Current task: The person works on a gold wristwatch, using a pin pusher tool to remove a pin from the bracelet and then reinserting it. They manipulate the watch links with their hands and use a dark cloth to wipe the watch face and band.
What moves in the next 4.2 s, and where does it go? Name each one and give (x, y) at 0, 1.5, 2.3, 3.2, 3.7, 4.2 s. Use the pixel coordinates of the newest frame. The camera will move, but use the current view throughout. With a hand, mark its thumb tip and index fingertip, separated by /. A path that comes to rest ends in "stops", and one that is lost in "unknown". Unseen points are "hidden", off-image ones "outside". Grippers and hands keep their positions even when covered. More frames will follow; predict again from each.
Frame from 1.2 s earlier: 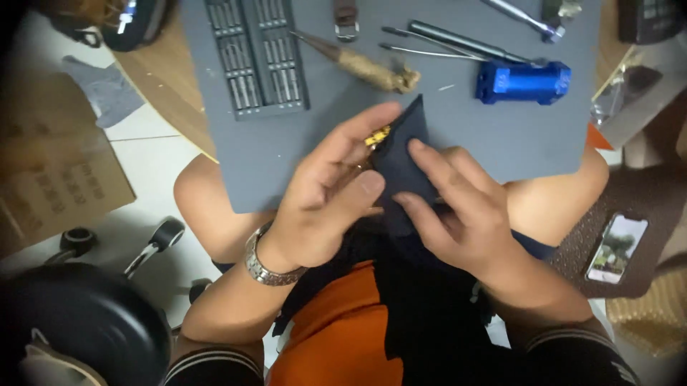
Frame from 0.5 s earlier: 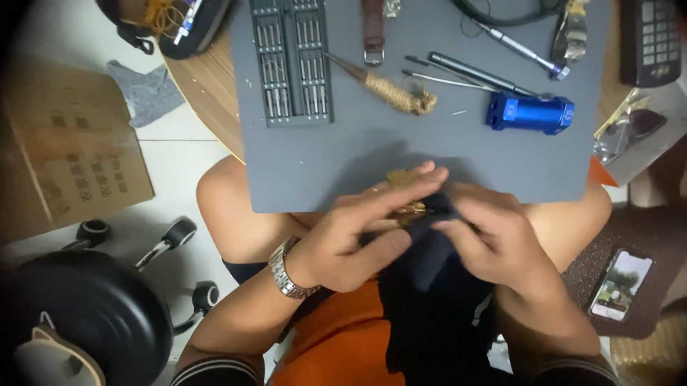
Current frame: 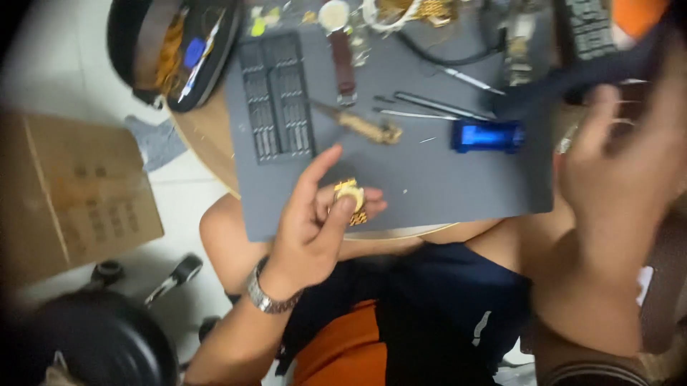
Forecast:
gold wristwatch: (349, 199) (374, 210) (311, 181) stops
dark wiping cloth: (585, 77) (525, 42) (525, 42) hidden hidden hidden
round cat-ear mirror: outside outside outside outside outside (56, 329)
black round rolling stool: (94, 345) (94, 345) (94, 345) (94, 345) (93, 364) (70, 279)
left hand: (349, 204)/(339, 151) (378, 209)/(408, 162) (369, 197)/(394, 170) outside outside (34, 354)/(41, 344)
right hand: (611, 97)/(674, 35) (392, 242)/(390, 243) (409, 267)/(405, 262) (424, 264)/(411, 248) (362, 301)/(360, 281) (357, 293)/(360, 288)

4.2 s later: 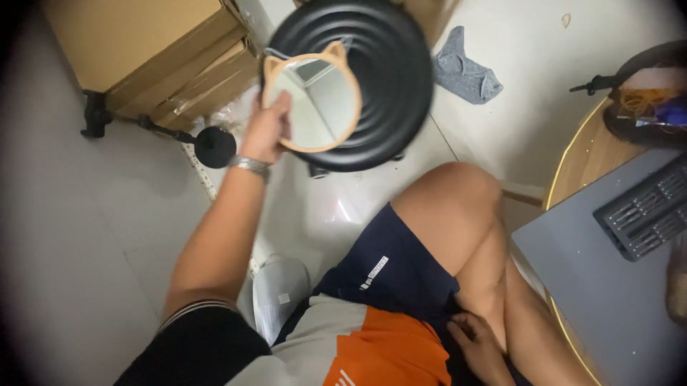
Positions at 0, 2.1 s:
round cat-ear mirror: (312, 102) (498, 114)
black round rolling stool: (349, 84) (549, 96)
plain flat cardboard box: (140, 43) outside
left hand: (283, 96)/(276, 88) (256, 92)/(254, 101)
right hand: (451, 328)/(451, 326) outside/(533, 385)

